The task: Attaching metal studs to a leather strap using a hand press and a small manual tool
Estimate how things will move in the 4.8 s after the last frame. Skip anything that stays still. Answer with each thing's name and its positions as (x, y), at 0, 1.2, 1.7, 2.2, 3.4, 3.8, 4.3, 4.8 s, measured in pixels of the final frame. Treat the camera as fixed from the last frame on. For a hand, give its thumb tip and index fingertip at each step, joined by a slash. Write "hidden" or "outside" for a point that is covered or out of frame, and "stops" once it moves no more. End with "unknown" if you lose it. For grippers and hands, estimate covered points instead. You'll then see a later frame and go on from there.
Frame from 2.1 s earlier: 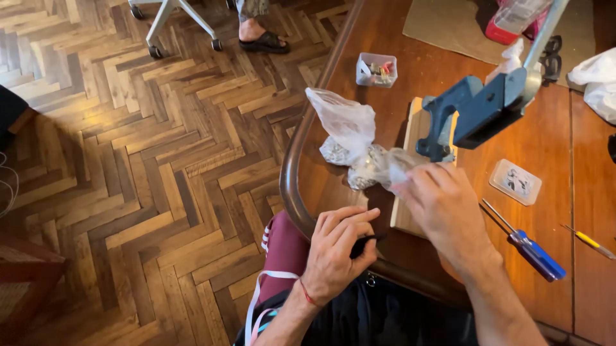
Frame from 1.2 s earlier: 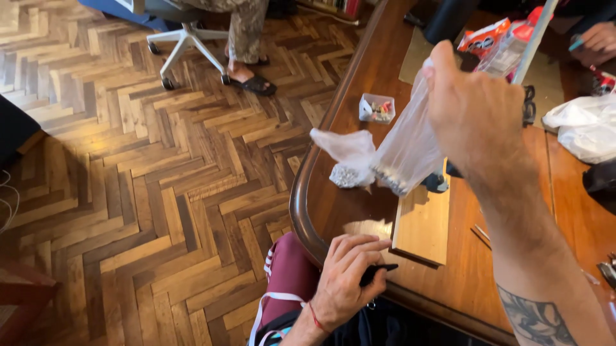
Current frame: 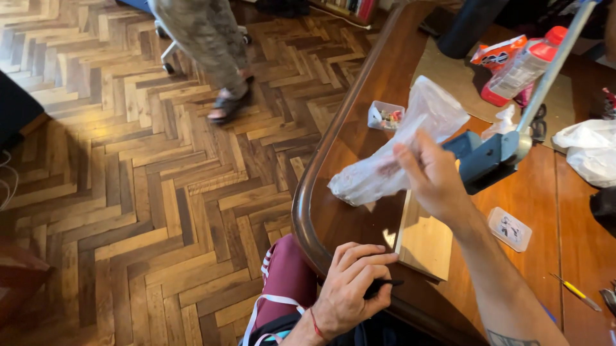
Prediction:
clear plastic bag of silver stud caps: (371, 177) (372, 178) (370, 178) (372, 176) (395, 182) stops
black strap: (380, 285) (362, 266) (359, 274) (360, 279) (388, 302) (393, 301) (387, 303) (398, 316)
left hand: (390, 277)/(386, 278) (361, 253)/(362, 257) (357, 263)/(360, 263) (357, 268)/(360, 267) (389, 297)/(385, 293) (394, 303)/(388, 298) (384, 296)/(381, 299) (391, 315)/(393, 303)
right hand: (396, 146)/(410, 165) (381, 180)/(373, 173) (387, 177)/(385, 184) (390, 180)/(399, 184) (393, 309)/(394, 299) (397, 302)/(399, 296) (389, 309)/(392, 302) (398, 317)/(395, 311)

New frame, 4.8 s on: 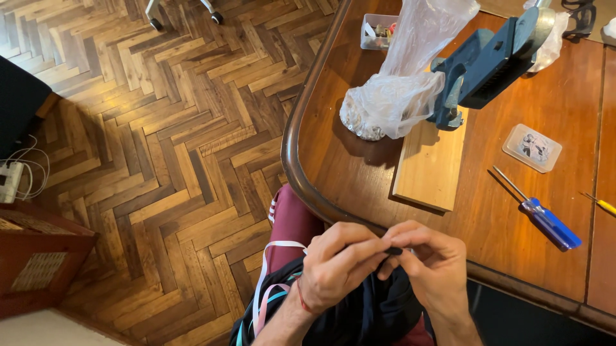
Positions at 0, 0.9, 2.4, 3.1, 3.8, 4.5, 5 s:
black strap: (393, 252) (368, 316) (403, 315) (402, 280) (397, 265) (395, 267) (401, 277)
small metal stud: hidden (392, 338) hidden (391, 283) (390, 259) hidden hidden
left hand: (382, 251)/(385, 239) outside/(358, 342) (399, 314)/(395, 301) (386, 297)/(384, 273) (387, 259)/(383, 254) (386, 260)/(378, 258) (391, 277)/(392, 258)
right hand: (395, 252)/(393, 247) (401, 343)/(447, 331) (404, 317)/(408, 311) (403, 285)/(410, 281) (390, 271)/(402, 262) (385, 273)/(391, 268) (383, 286)/(394, 276)

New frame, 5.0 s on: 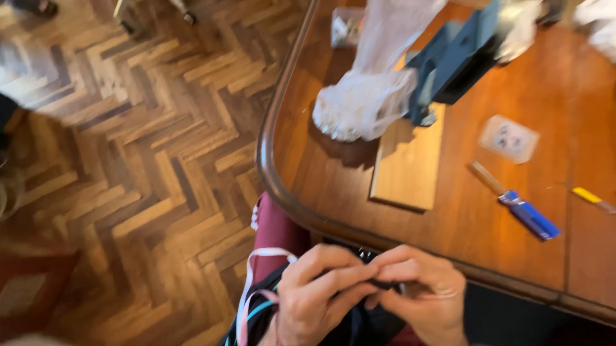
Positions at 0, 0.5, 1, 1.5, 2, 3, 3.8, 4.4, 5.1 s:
clear plastic bag of shiny rivet posts: (390, 34) (390, 34) (390, 34) (390, 34) (390, 34) (390, 34) (374, 55) (385, 59) (389, 64)
black strap: (383, 284) (375, 303) (366, 275) (354, 244) (353, 227) (353, 187) (316, 196) (315, 261) (314, 266)
left hand: (372, 286)/(372, 266) (366, 302)/(365, 288) (361, 282)/(360, 272) (342, 238)/(352, 236) (353, 227)/(349, 227) (355, 177)/(353, 174) (324, 184)/(321, 182) (330, 251)/(325, 251) (327, 256)/(323, 256)
right hand: (366, 293)/(377, 282) (373, 309)/(401, 301) (376, 282)/(396, 252) (365, 236)/(375, 215) (387, 233)/(397, 214) (415, 116)/(369, 112) (399, 65)/(372, 83) (381, 84)/(382, 88) (395, 85)/(383, 87)

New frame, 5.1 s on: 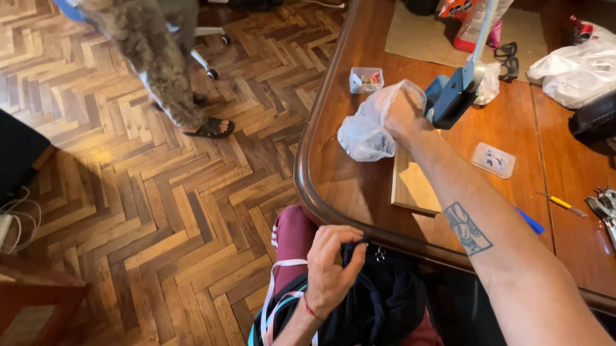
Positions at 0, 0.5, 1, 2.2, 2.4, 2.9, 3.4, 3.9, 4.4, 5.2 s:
clear plastic bag of shiny rivet posts: (395, 104) (380, 91) (388, 99) stops
black strap: (352, 250) (363, 239) (386, 251) (421, 261) (419, 259) (404, 244) (390, 231) (378, 196) (369, 191) (370, 188)
yellow-handled seam ripper: (562, 204) (562, 204) (562, 204) (562, 204) (562, 204) (562, 204) (562, 204) (562, 204) (558, 208) (404, 198)
small metal stud: hidden hidden (406, 258) hidden hidden (402, 246) (388, 228) (376, 183) (369, 177) (371, 176)
left hand: (363, 242)/(360, 240) (363, 237)/(359, 237) (383, 248)/(383, 243) (423, 260)/(418, 251) (418, 256)/(416, 247) (400, 245)/(398, 241) (385, 225)/(383, 230) (373, 186)/(367, 178) (371, 195)/(368, 174) (374, 196)/(369, 169)
right hand: (400, 119)/(391, 121) (394, 108)/(381, 108) (414, 263)/(408, 255) (418, 270)/(422, 269) (417, 266)/(421, 267) (406, 255)/(411, 224) (407, 227)/(408, 229) (396, 218)/(405, 196) (558, 210)/(566, 204) (402, 203)/(411, 198)

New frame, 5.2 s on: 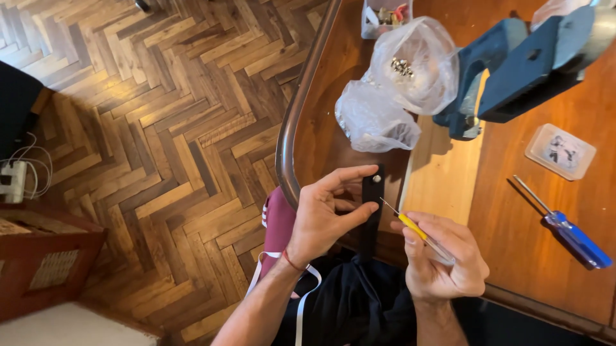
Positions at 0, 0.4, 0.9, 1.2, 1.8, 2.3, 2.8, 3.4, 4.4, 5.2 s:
yellow-handled seam ripper: (416, 229) (404, 219) (402, 219) (394, 219) (389, 217) (386, 211) (379, 205) (380, 202) (386, 208) (383, 210)
right hand: (412, 232)/(427, 224) (397, 224)/(415, 221) (394, 227)/(414, 222) (394, 232)/(400, 228) (388, 228)/(395, 222) (383, 220)/(389, 214) (374, 214)/(379, 216) (376, 211)/(381, 213) (382, 216)/(391, 215) (379, 217)/(385, 219)

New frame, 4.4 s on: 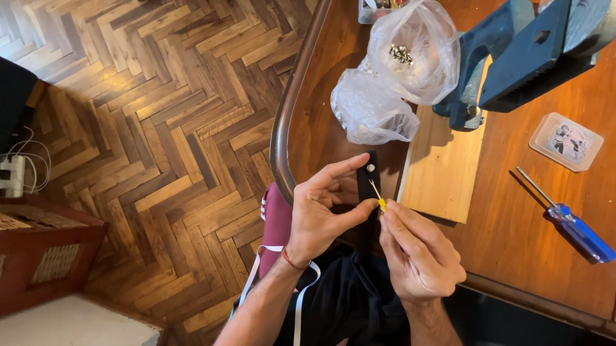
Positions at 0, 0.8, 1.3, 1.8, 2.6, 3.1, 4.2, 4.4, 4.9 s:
clear plastic bag of silver stud caps: (372, 108) (372, 108) (372, 108) (372, 108) (372, 108) (370, 96) (375, 98) stops
black strap: (369, 183) (368, 184) (367, 186) (369, 188) (363, 207) (352, 212) (351, 222) (355, 226) (374, 230)
yellow-handled seam ripper: (383, 206) (380, 207) (380, 210) (394, 216) (535, 220) stops
small metal stud: (371, 167) (367, 173) (365, 176) (367, 178) (365, 198) (353, 202) (347, 212) (353, 217) (373, 228)
left hand: (377, 203)/(366, 158) (371, 191)/(362, 161) (369, 193)/(362, 166) (371, 192)/(363, 165) (366, 210)/(361, 186) (356, 216)/(350, 189) (354, 231)/(345, 195) (358, 235)/(350, 200) (375, 245)/(370, 211)
right hand: (380, 213)/(389, 212) (377, 213)/(382, 217) (378, 214)/(382, 218) (396, 223)/(403, 222) (443, 195)/(431, 178) (399, 96)/(390, 94) (421, 104)/(403, 95) (407, 108)/(402, 102) (385, 224)/(385, 216)

